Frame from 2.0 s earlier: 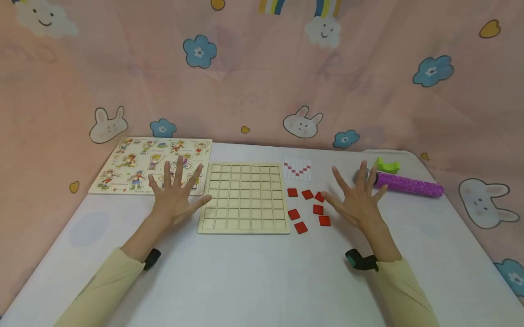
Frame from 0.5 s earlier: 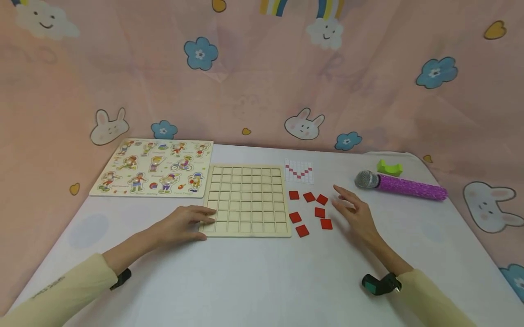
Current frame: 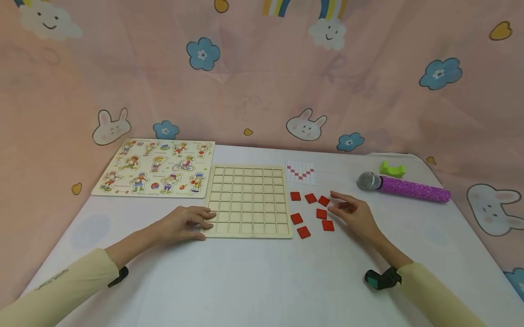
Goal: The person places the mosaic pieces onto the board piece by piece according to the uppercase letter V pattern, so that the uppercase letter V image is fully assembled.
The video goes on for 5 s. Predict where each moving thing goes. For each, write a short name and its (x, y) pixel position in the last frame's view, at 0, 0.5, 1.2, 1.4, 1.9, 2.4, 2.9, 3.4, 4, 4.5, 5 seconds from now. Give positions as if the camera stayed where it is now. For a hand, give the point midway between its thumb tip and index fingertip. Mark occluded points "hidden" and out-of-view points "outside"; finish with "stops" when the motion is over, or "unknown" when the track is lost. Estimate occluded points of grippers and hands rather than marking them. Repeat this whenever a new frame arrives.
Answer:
red square mosaic tile: (323, 201) (324, 201) (326, 200) (329, 201) (329, 204) (329, 205) (328, 206) (325, 206) (321, 207) (313, 204) (307, 202)
right hand: (336, 200) (333, 200) (335, 200) (338, 199) (339, 202) (339, 202) (339, 203) (337, 203) (332, 203) (326, 201) (319, 197)

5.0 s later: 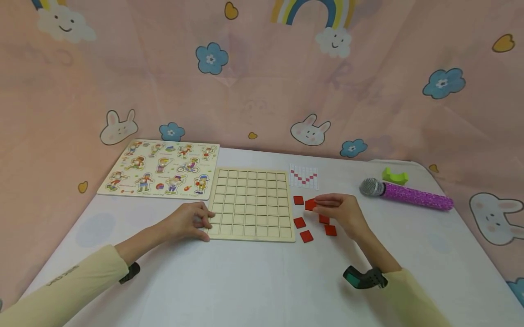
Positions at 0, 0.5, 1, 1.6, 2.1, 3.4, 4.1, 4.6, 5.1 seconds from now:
red square mosaic tile: (310, 205) (302, 207) (290, 209) (274, 214) (266, 216) (251, 219) stops
right hand: (322, 201) (315, 202) (302, 206) (286, 210) (277, 213) (262, 215) (270, 212) (315, 212) (341, 227)

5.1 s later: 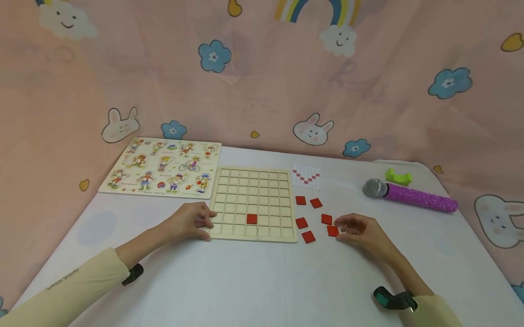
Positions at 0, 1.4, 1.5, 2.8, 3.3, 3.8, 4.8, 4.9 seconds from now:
red square mosaic tile: (333, 231) (322, 221) (320, 220) (287, 210) (271, 208) (257, 208) (246, 208) (244, 208)
right hand: (343, 228) (333, 218) (331, 217) (298, 206) (282, 205) (268, 204) (256, 205) (255, 205)

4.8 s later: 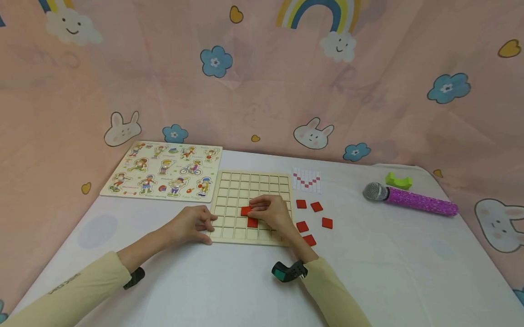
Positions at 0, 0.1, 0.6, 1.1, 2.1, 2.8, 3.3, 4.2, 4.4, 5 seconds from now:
right hand: (256, 208) (256, 208) (254, 208) (259, 207) (322, 212) (336, 220) (337, 219) (338, 216) (339, 216) (332, 214)

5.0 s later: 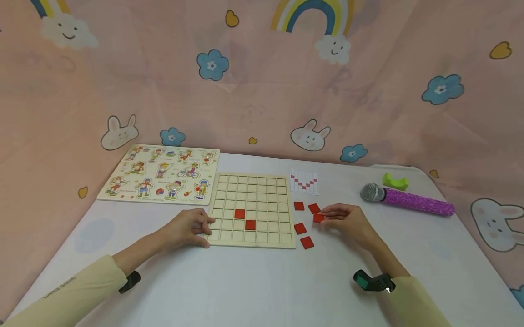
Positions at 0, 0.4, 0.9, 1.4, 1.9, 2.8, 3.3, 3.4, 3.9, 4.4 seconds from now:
red square mosaic tile: (318, 218) (315, 214) (304, 209) (290, 204) (275, 202) (251, 201) (242, 201) (240, 202) (233, 203) (231, 204)
right hand: (329, 215) (324, 211) (314, 207) (299, 202) (284, 199) (259, 199) (250, 199) (248, 200) (242, 200) (243, 199)

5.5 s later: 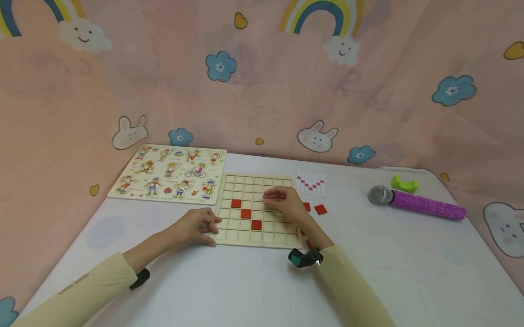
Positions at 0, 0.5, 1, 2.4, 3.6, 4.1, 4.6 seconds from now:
red square mosaic tile: (320, 209) (320, 209) (320, 209) (322, 207) (305, 203) (290, 199) (275, 196)
right hand: (271, 197) (308, 198) (334, 201) (333, 205) (317, 199) (302, 196) (286, 193)

